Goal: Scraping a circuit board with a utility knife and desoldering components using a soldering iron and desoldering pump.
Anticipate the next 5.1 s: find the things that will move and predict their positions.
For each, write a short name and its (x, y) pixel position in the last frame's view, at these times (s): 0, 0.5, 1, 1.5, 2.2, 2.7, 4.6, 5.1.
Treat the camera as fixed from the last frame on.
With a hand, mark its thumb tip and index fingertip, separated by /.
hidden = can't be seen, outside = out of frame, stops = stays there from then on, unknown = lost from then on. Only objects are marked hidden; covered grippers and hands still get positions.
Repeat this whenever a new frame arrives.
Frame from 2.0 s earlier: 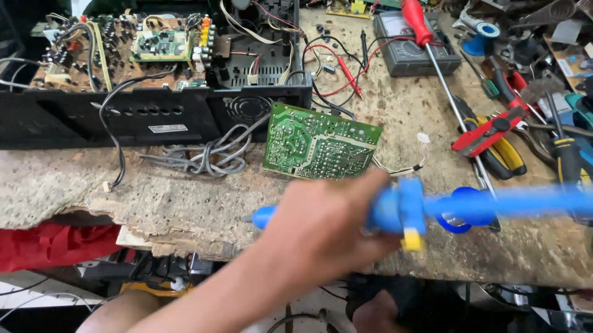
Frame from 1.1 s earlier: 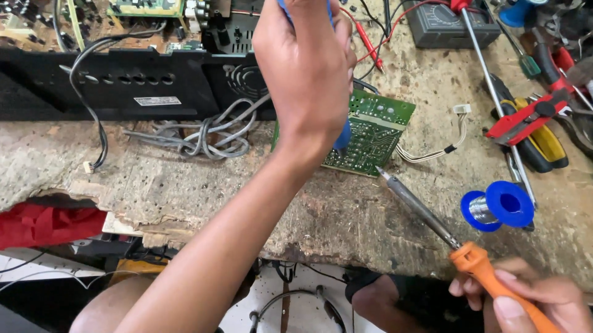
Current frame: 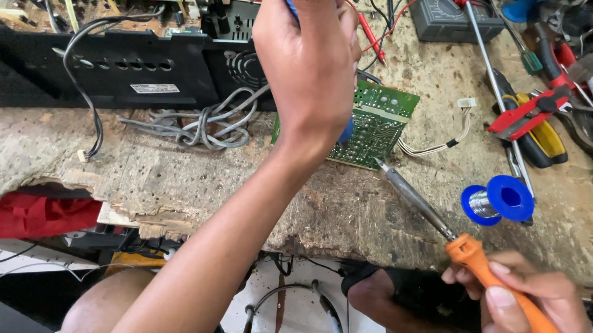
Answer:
blue desoldering pump: (322, 56) (326, 61) (321, 63) (347, 56) (368, 57) (379, 61) hidden hidden
orange-handled soldering iron: (463, 248) (452, 254) (437, 261) (438, 261) (441, 261) (442, 261) hidden hidden
left hand: outside/(329, 29) outside/(325, 54) outside/(321, 53) outside/(346, 26) (320, 28)/(378, 57) (346, 46)/(383, 71) unknown
right hand: (497, 286)/(483, 268) (474, 287)/(452, 277) (449, 299)/(451, 287) (449, 299)/(453, 287) (455, 301)/(457, 287) (455, 300)/(454, 289) unknown

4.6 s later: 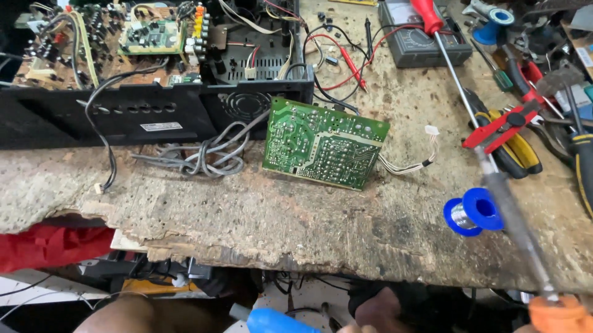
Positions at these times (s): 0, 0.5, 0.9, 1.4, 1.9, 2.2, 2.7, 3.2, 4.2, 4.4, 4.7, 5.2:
blue desoldering pump: hidden hidden (362, 190) (298, 67) (296, 74) (293, 76) (293, 80) (291, 83) (293, 88) (309, 89) (320, 84) (329, 88)
orange-handled soldering iron: hidden hidden hidden (457, 255) (447, 250) stops

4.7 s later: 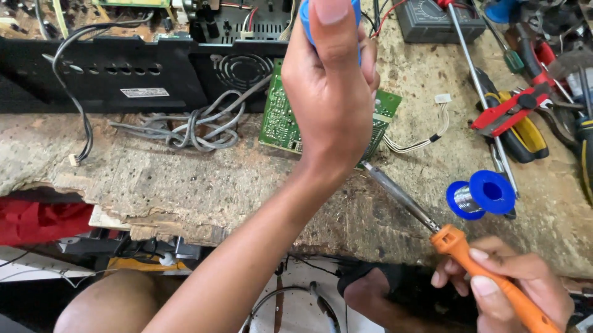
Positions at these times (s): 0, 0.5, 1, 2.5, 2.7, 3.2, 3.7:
blue desoldering pump: (338, 37) (352, 40) (350, 47) (337, 52) (339, 55) (340, 57) (349, 53)
orange-handled soldering iron: (449, 240) (449, 241) (446, 241) (407, 256) (405, 259) (408, 257) (411, 258)
left hand: (329, 12)/(351, 49) (355, 68)/(378, 64) (341, 82)/(376, 75) (317, 70)/(349, 72) (317, 72)/(359, 66) (324, 80)/(360, 92) (333, 64)/(371, 86)
right hand: (475, 257)/(456, 268) (473, 264)/(449, 265) (471, 260)/(448, 265) (415, 297)/(414, 271) (408, 298)/(413, 274) (413, 299)/(417, 273) (419, 300)/(417, 282)

